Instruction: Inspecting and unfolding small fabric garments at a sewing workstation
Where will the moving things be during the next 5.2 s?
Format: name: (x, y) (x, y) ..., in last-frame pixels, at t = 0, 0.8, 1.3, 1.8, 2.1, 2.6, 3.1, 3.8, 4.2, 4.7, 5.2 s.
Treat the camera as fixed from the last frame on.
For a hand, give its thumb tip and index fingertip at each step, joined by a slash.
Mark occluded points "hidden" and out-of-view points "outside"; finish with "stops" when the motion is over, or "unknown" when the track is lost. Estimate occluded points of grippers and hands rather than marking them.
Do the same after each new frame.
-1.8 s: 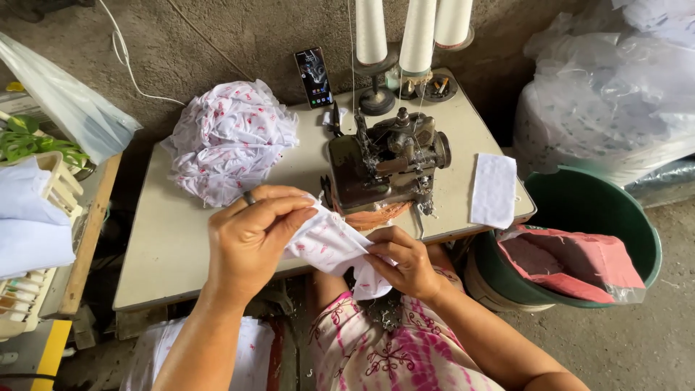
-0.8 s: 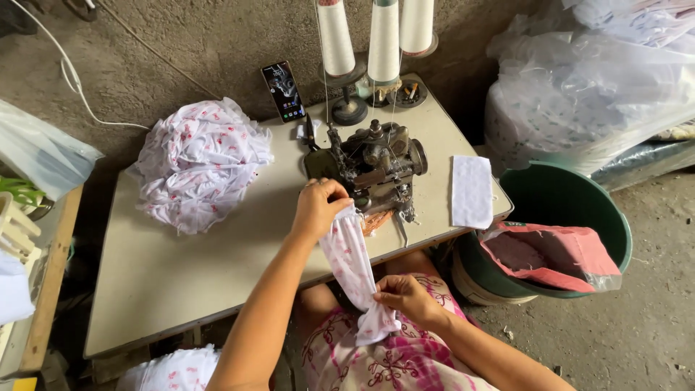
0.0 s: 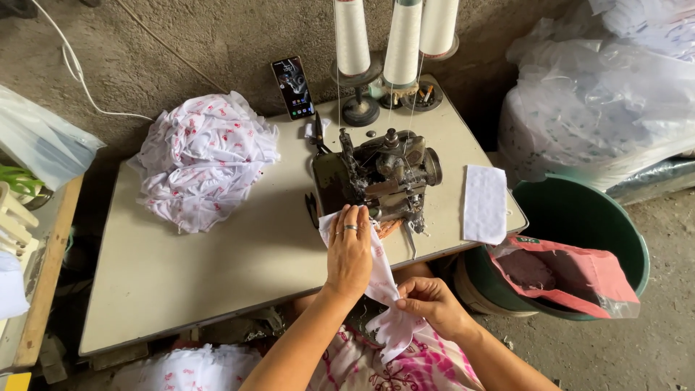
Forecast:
small white pants with pink print: (380, 278) (375, 277) (361, 264) (366, 261) (356, 253) (350, 230) (359, 242) (363, 242) (357, 235) (357, 232) (359, 229)
left hand: (360, 230)/(363, 206) (368, 224)/(367, 215) (368, 227)/(363, 211) (369, 227)/(366, 217) (365, 220)/(339, 191) (367, 272)/(361, 270) (351, 311)/(350, 301) (346, 299)/(329, 289) (415, 302)/(399, 286) (423, 318)/(412, 292) (343, 241)/(332, 247)
right hand: (397, 304)/(397, 301) (389, 293)/(387, 296) (375, 267)/(373, 270) (366, 237)/(366, 243) (371, 239)/(374, 247) (394, 285)/(387, 283) (424, 278)/(429, 278) (440, 273)/(440, 266) (424, 297)/(431, 270) (432, 299)/(442, 263) (459, 271)/(459, 261)

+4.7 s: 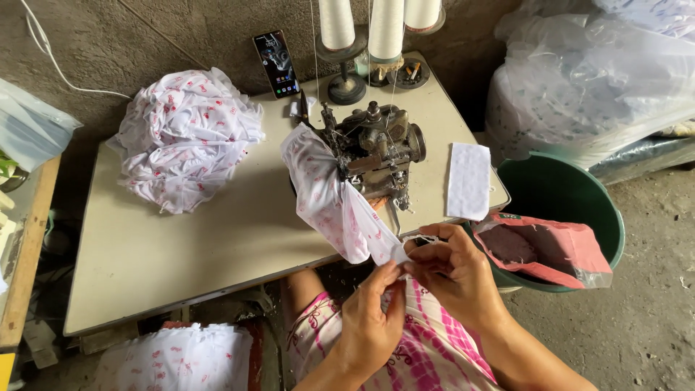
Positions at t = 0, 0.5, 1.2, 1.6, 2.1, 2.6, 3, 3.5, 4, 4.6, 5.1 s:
small white pants with pink print: (337, 206) (342, 206) (331, 212) (321, 189) (322, 184) (315, 176) (312, 175) (325, 192) (317, 173) (281, 198) (366, 268)
left hand: (402, 289)/(390, 263) (326, 219)/(316, 226) (319, 227)/(328, 211) (349, 209)/(347, 194) (355, 203)/(348, 188) (353, 208)/(350, 194) (355, 211)/(353, 198) (311, 155)/(311, 145) (298, 134)/(297, 138) (268, 162)/(264, 164) (371, 281)/(358, 264)
right hand: (411, 270)/(421, 236) (439, 245)/(439, 234) (403, 281)/(400, 276) (382, 282)/(385, 281) (392, 282)/(391, 267) (360, 258)/(366, 257) (356, 244)/(360, 234) (348, 214)/(348, 209) (349, 203)/(343, 196) (341, 214)/(346, 215) (364, 205)/(366, 210)

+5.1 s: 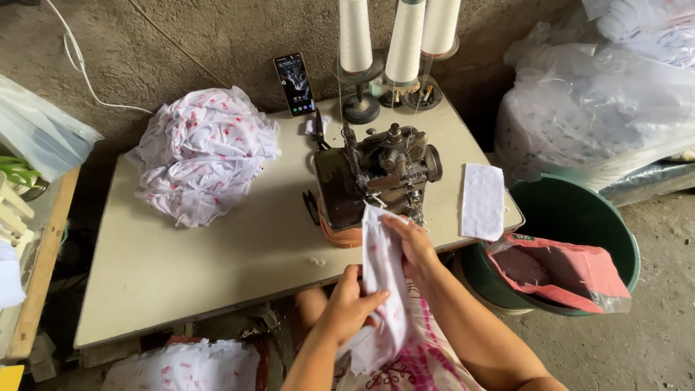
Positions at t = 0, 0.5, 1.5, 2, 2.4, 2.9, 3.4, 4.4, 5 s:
small white pants with pink print: (382, 282) (387, 273) (336, 307) (279, 362) (185, 389) outside (57, 288) (130, 338) (130, 338)
small white pants with pink print: hidden hidden hidden hidden hidden hidden hidden (197, 191) (308, 239)
left hand: (389, 295)/(375, 277) (368, 322)/(368, 313) unknown
right hand: (380, 219)/(382, 224) (411, 243)/(413, 244) (367, 262)/(343, 259) (361, 322)/(353, 329) (315, 324)/(291, 311) (91, 198)/(71, 180) (240, 262)/(234, 248) (561, 247)/(551, 240) (490, 238)/(488, 220)

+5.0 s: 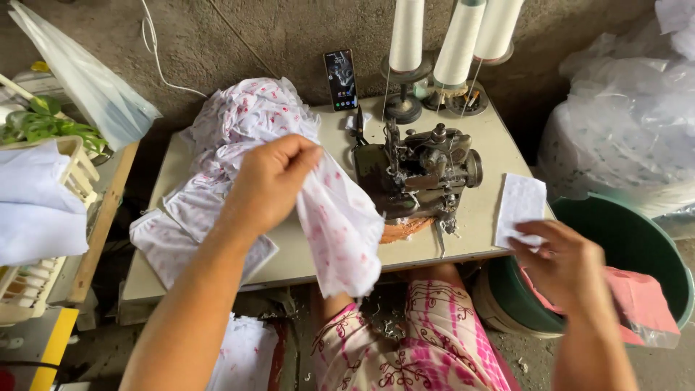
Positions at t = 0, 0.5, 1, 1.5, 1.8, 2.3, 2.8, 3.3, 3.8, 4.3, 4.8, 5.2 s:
small white pants with pink print: (337, 223) (329, 267) (397, 349) (369, 284) (397, 291) (395, 298) (356, 261) (331, 281) (347, 265) (386, 271) (407, 284) (407, 278)
left hand: (319, 154)/(324, 164) (281, 190)/(289, 196) (391, 385)/(365, 297) (310, 279)/(316, 264) (365, 327)/(350, 314) (409, 247)/(391, 240) (373, 212)/(378, 213) (311, 219)/(308, 221) (306, 209)/(301, 207) (397, 204)/(393, 200) (395, 221)/(400, 199) (396, 219)/(405, 197)
right hand: (513, 246)/(514, 229) (393, 271)/(392, 280) (387, 334)/(370, 321) (430, 247)/(430, 244) (436, 214)/(434, 212) (402, 226)/(402, 228) (376, 267)/(382, 264) (376, 278)/(372, 275) (387, 289)/(393, 290) (400, 307)/(397, 308) (422, 315)/(424, 309) (422, 303)/(420, 299)

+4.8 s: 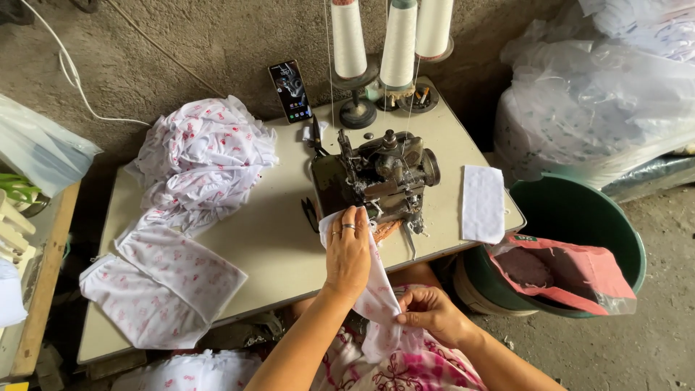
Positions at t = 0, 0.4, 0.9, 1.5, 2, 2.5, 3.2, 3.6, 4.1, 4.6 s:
small white pants with pink print: (378, 291) (378, 285) (366, 276) (360, 266) (359, 256) (358, 244) (361, 252) (362, 252) (359, 244) (360, 247)
left hand: (359, 230)/(360, 207) (359, 227)/(365, 205) (367, 227)/(363, 212) (367, 232)/(369, 223) (367, 227)/(357, 213) (354, 209)/(337, 194) (355, 314)/(351, 306) (325, 314)/(325, 311) (396, 305)/(393, 301) (367, 296)/(360, 290)
right hand: (397, 320)/(398, 314) (396, 307)/(394, 304) (382, 293)/(384, 290) (373, 265)/(374, 265) (370, 238)/(372, 239) (377, 262)/(377, 267) (416, 306)/(420, 303) (421, 308)/(423, 305) (406, 302)/(404, 292) (413, 303)/(414, 290)

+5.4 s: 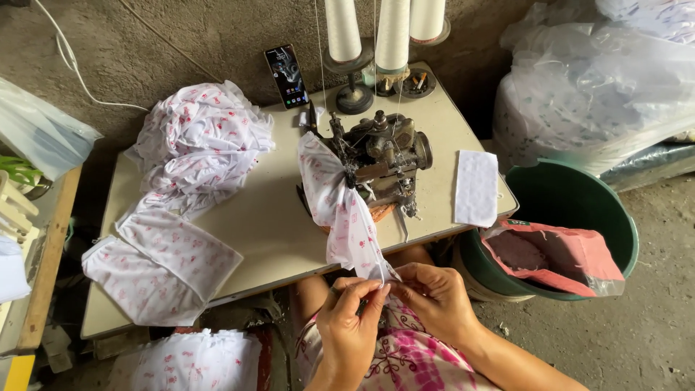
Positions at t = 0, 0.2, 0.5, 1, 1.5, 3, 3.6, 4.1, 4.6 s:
small white pants with pink print: (341, 212) (342, 213) (343, 213) (340, 224) (351, 223) (332, 183) (344, 207) (332, 193) (323, 177)
left hand: (385, 288)/(376, 283) (388, 290)/(385, 280) (396, 306)/(399, 285) (304, 218)/(296, 218) (329, 232)/(360, 209) (364, 219)/(361, 201) (339, 183)/(332, 172) (321, 152)/(317, 152) (297, 137)/(296, 140)
right hand: (390, 287)/(385, 282) (395, 289)/(385, 278) (399, 292)/(403, 284) (435, 271)/(432, 254) (419, 286)/(415, 281) (372, 272)/(373, 275) (367, 243)/(376, 234) (357, 216)/(354, 211) (356, 209)/(353, 199)

